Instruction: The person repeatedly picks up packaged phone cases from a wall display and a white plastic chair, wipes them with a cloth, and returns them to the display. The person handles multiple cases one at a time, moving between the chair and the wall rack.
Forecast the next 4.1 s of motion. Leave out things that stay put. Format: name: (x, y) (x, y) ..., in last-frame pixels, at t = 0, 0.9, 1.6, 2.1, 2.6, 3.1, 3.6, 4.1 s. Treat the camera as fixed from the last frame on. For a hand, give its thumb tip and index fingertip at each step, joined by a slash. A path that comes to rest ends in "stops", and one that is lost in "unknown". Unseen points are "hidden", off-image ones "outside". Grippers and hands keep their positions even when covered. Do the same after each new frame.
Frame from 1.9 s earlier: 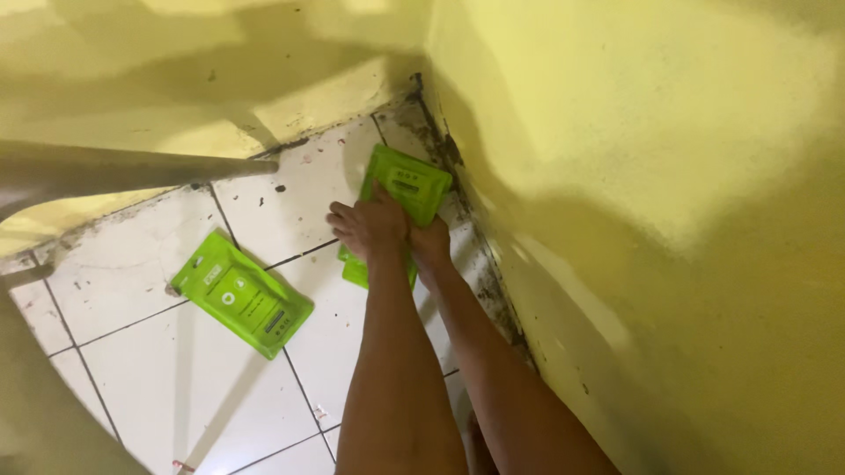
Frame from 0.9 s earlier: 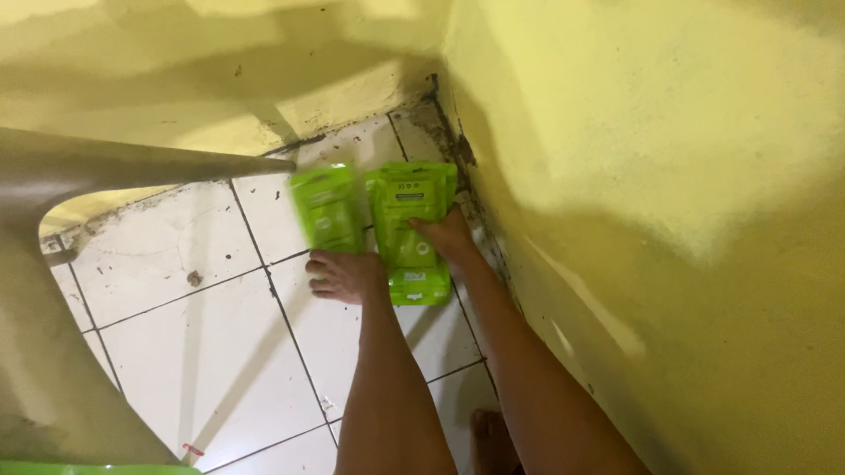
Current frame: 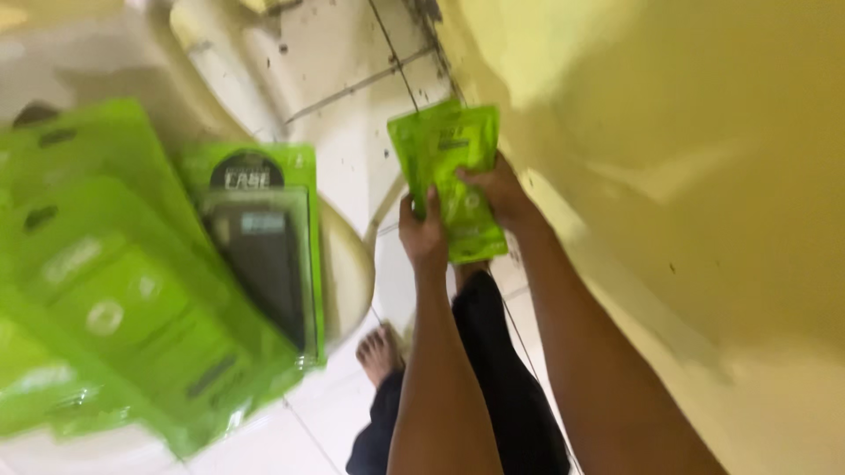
green-packaged red-edged phone case: (462, 182) (382, 211) (398, 302) (398, 296) (403, 306) (408, 306) (408, 310) outside
stack of green phone case packages: (449, 182) (395, 222) (422, 294) (430, 296) (441, 305) (446, 302) (451, 301) hidden
small bundle of green phone case packages: (145, 310) hidden (505, 226) (507, 205) (514, 212) (448, 158) (441, 164) (449, 264)
left hand: (433, 191)/(424, 191) (361, 235)/(334, 220) (437, 316)/(370, 288) (438, 313)/(367, 289) (438, 319)/(363, 291) (444, 319)/(366, 292) (428, 324)/(369, 301) outside
right hand: (459, 173)/(461, 152) (407, 221)/(431, 184) (455, 294)/(482, 256) (469, 249)/(511, 212) (507, 260)/(529, 212) (483, 209)/(455, 168) (477, 205)/(465, 160) outside/(548, 472)

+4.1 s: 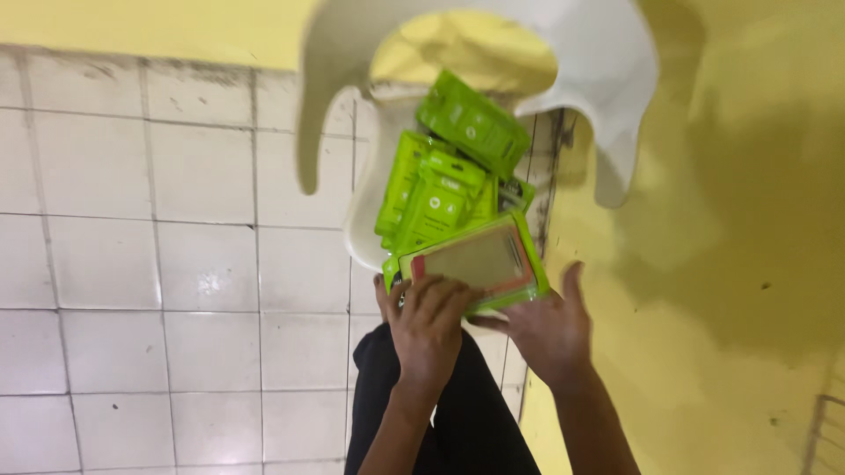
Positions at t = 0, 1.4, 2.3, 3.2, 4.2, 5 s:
left hand: (453, 300)/(470, 290) outside unknown
right hand: (561, 268)/(498, 264) outside outside unknown

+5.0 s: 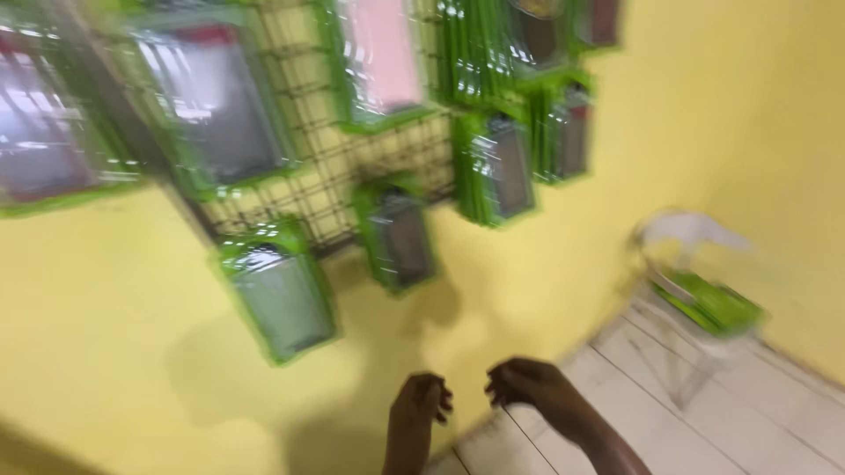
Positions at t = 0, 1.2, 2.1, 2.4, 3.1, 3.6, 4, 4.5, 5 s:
green-packaged translucent gray phone case: hidden (765, 237) (708, 298) (712, 299) (805, 267) (792, 416) outside (406, 347) outside
left hand: (436, 388)/(442, 382) (763, 252)/(766, 256) (725, 319)/(695, 313) (729, 321)/(700, 315) outside/(809, 260) (834, 446)/(803, 454) outside (437, 382)/(393, 373) outside
right hand: (505, 372)/(490, 376) outside/(844, 282) (731, 327)/(732, 314) (735, 323)/(733, 313) (794, 276)/(775, 285) (791, 397)/(762, 405) outside (460, 341)/(443, 336) (89, 36)/outside

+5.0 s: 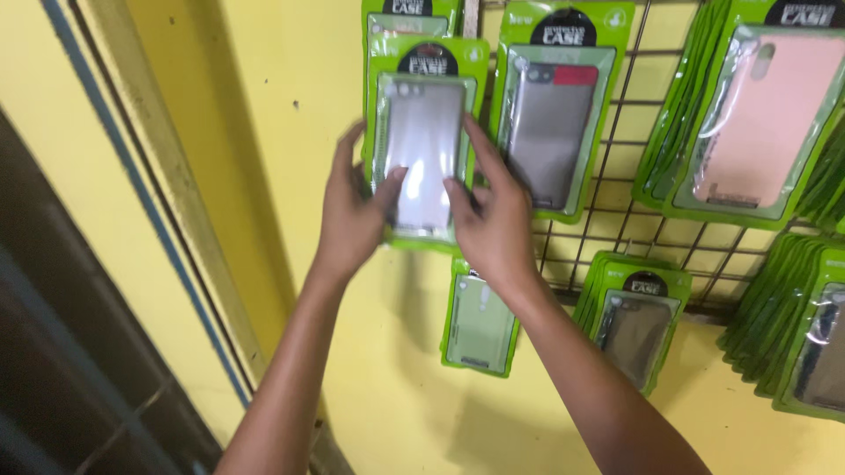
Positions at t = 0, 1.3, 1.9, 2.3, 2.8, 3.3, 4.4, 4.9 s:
green-packaged translucent gray phone case: (422, 142) (422, 52) (413, 69) (366, 124) hidden hidden hidden hidden
left hand: (404, 171)/(368, 120) (410, 34)/outside (394, 84)/(382, 35) (422, 276)/(427, 247) outside/(760, 466) outside outside outside
right hand: (448, 184)/(474, 117) (421, 26)/outside (412, 79)/(407, 29) (469, 279)/(466, 242) outside outside outside outside

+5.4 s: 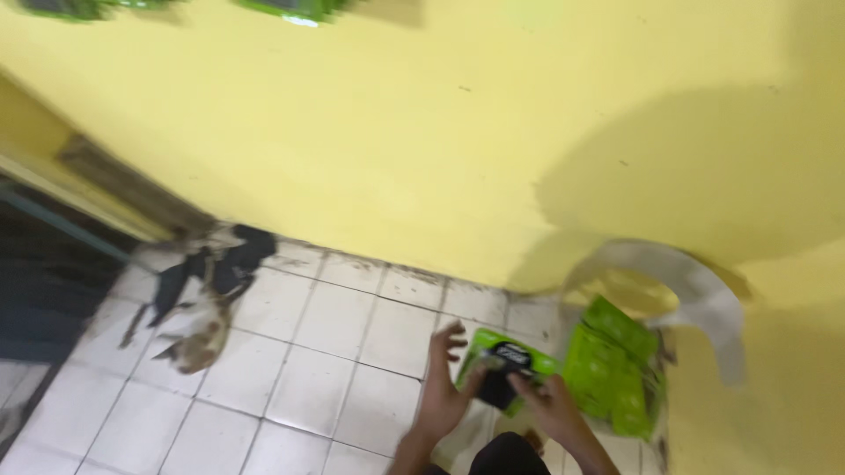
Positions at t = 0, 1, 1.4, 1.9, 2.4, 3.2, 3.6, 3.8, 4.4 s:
green-packaged black phone case: (504, 376) (203, 75) (252, 23) (262, 3) (290, 29) outside stops
green phone case package: (590, 369) (590, 369) (590, 369) (590, 369) (590, 369) (590, 369) (590, 369) (590, 369) (625, 356)
left hand: (484, 370)/(468, 336) (285, 92)/(290, 93) (313, 42)/(318, 42) (312, 36)/(320, 32) (338, 67)/(332, 58) (405, 235)/(410, 236) (506, 300)/(510, 299) (579, 317)/(579, 315) (622, 353)/(611, 337)
right hand: (516, 378)/(517, 376) (330, 106)/(333, 107) (349, 49)/(350, 60) (349, 34)/(358, 37) (345, 27)/(365, 36) (491, 281)/(482, 277) (600, 388)/(584, 372) (670, 404)/(649, 389) (656, 372)/(663, 368)

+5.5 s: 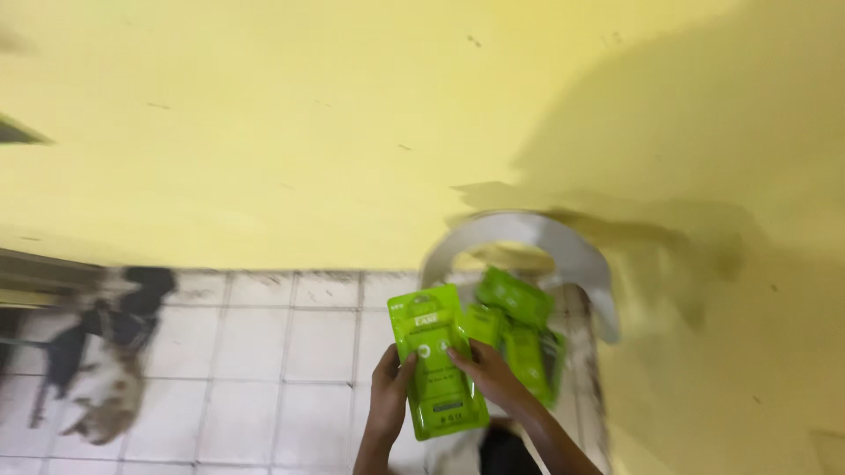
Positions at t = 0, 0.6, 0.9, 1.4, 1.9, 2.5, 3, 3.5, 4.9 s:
green phone case package: (437, 362) (224, 349) (188, 302) (136, 177) (166, 100) (171, 113) (165, 111) (183, 110) hidden
left hand: (414, 355)/(420, 345) (146, 385)/(160, 359) (118, 313)/(123, 296) (62, 151)/(79, 142) (96, 59)/(122, 68) (103, 70)/(126, 79) (115, 71)/(127, 65) (136, 74)/(146, 67) (502, 338)/(504, 339)
right hand: (451, 350)/(446, 350) (218, 321)/(221, 318) (163, 270)/(165, 261) (125, 151)/(136, 151) (137, 57)/(151, 72) (138, 73)/(156, 92) (111, 46)/(142, 54) (106, 33)/(162, 52) (563, 403)/(566, 402)

